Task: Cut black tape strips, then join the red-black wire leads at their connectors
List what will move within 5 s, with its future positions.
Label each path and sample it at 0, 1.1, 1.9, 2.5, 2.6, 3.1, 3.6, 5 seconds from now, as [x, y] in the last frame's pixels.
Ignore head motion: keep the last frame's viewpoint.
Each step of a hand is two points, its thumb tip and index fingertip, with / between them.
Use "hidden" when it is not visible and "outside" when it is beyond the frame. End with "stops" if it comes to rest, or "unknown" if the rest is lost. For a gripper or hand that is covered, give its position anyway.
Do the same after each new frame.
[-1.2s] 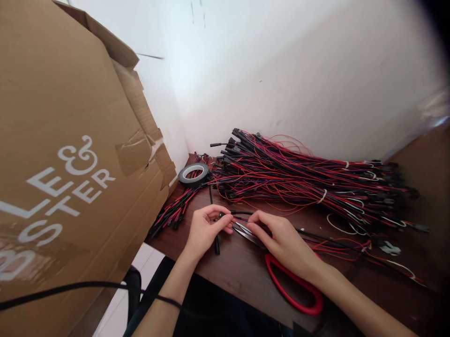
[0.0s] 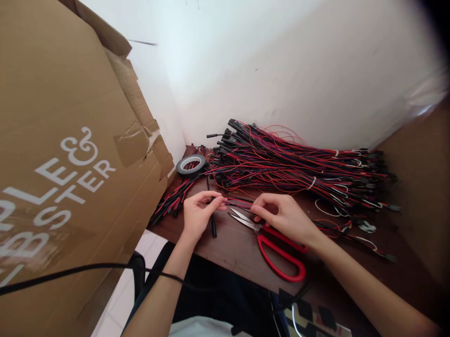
red-black wire leads with connectors: [239, 203] [245, 205] [241, 207] [242, 207] [242, 207] [247, 211] [251, 210] [247, 208]
left hand: [227, 197]/[222, 196] [230, 204]/[233, 202] [234, 206]/[235, 210] [234, 204]/[234, 208] [234, 204]/[234, 207] [242, 211]/[246, 215] [247, 213]/[249, 220] [233, 208]/[231, 215]
right hand: [250, 205]/[255, 216] [255, 205]/[259, 201] [250, 209]/[249, 212] [251, 209]/[251, 213] [250, 209]/[251, 213] [249, 210]/[260, 221] [257, 206]/[268, 219] [260, 203]/[257, 198]

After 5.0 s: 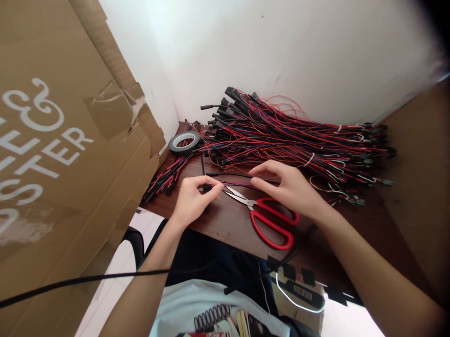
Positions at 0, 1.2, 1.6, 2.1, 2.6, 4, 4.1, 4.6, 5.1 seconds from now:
red-black wire leads with connectors: [239, 184] [236, 188] [237, 190] [237, 188] [236, 189] [233, 188] [234, 188] [234, 187] [235, 194]
left hand: [225, 185]/[223, 192] [230, 188]/[231, 189] [235, 192]/[237, 195] [230, 192]/[231, 182] [227, 192]/[232, 189] [231, 190]/[235, 192] [230, 192]/[235, 194] [220, 188]/[224, 189] [228, 195]/[231, 197]
right hand: [253, 179]/[250, 175] [241, 188]/[241, 192] [237, 193]/[240, 199] [242, 191]/[244, 199] [243, 192]/[244, 199] [246, 190]/[233, 196] [247, 191]/[235, 199] [257, 187]/[245, 196] [243, 189]/[237, 190]

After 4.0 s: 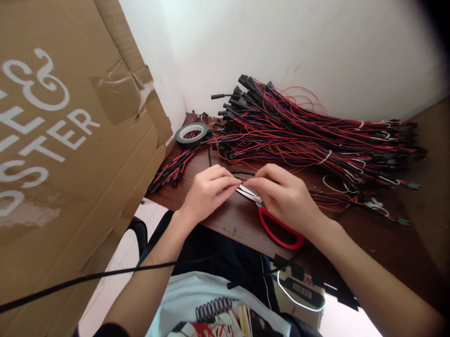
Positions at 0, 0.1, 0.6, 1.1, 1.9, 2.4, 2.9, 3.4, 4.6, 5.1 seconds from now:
left hand: [240, 184]/[244, 186] [240, 185]/[244, 188] [229, 181]/[233, 183] [237, 189]/[240, 191] [240, 187]/[244, 186] [232, 183]/[235, 182] [235, 183]/[234, 178] [236, 182]/[235, 183] [245, 183]/[238, 180] [246, 185]/[245, 182]
right hand: [256, 185]/[242, 190] [257, 185]/[243, 193] [268, 182]/[254, 191] [253, 183]/[247, 184] [251, 185]/[252, 194] [254, 184]/[255, 195] [254, 182]/[255, 191] [250, 184]/[248, 185] [250, 184]/[248, 187] [247, 186]/[245, 187]

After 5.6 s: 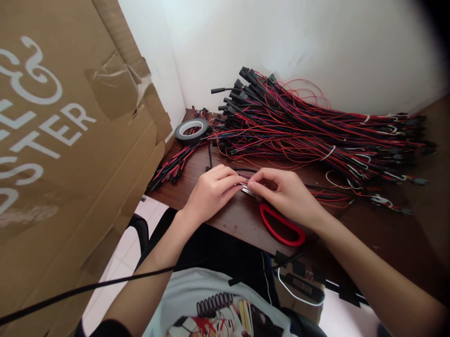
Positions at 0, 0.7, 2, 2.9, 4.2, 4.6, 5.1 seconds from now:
red-black wire leads with connectors: [247, 182] [249, 183] [248, 182] [247, 179] [240, 171] stops
left hand: [244, 186]/[247, 183] [249, 188]/[251, 185] [241, 185]/[242, 183] [237, 180]/[240, 178] [207, 167]/[216, 160] [207, 168]/[213, 170] [205, 169]/[211, 166]
right hand: [248, 183]/[248, 189] [248, 184]/[249, 191] [254, 182]/[256, 191] [253, 181]/[254, 188] [248, 172]/[250, 180] [252, 173]/[255, 181] [251, 175]/[253, 184]

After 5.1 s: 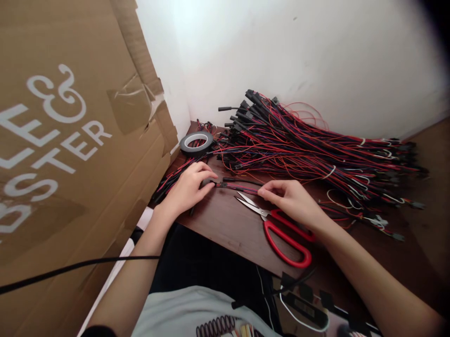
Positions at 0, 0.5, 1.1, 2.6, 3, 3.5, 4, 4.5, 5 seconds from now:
left hand: [211, 182]/[217, 180] [219, 192]/[225, 181] [221, 190]/[223, 188] [218, 190]/[221, 187] [218, 190]/[221, 187] [218, 188]/[219, 184] [217, 188]/[219, 185] [217, 185]/[220, 183] [224, 185]/[225, 181]
right hand: [257, 190]/[258, 199] [255, 192]/[256, 201] [252, 190]/[252, 198] [250, 191]/[253, 198] [249, 189]/[250, 195] stops

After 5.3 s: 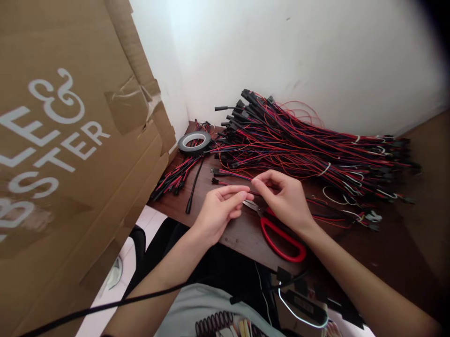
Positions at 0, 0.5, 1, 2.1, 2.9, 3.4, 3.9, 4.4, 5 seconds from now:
red-black wire leads with connectors: [250, 180] [257, 180] [256, 182] [252, 186] [259, 191] [259, 191] [258, 191] [254, 186] [253, 187]
black tape strip: [300, 285] [300, 285] [300, 285] [300, 285] [303, 288] [300, 286] [268, 220] [242, 167] [241, 171]
left hand: [253, 193]/[251, 189] [263, 182]/[257, 178] [262, 183]/[256, 180] [247, 176]/[242, 175] [245, 175]/[242, 173] stops
right hand: [253, 181]/[252, 186] [255, 180]/[257, 188] [254, 184]/[255, 191] [257, 185]/[258, 188] [302, 302]/[308, 288] [306, 294]/[307, 293] unknown

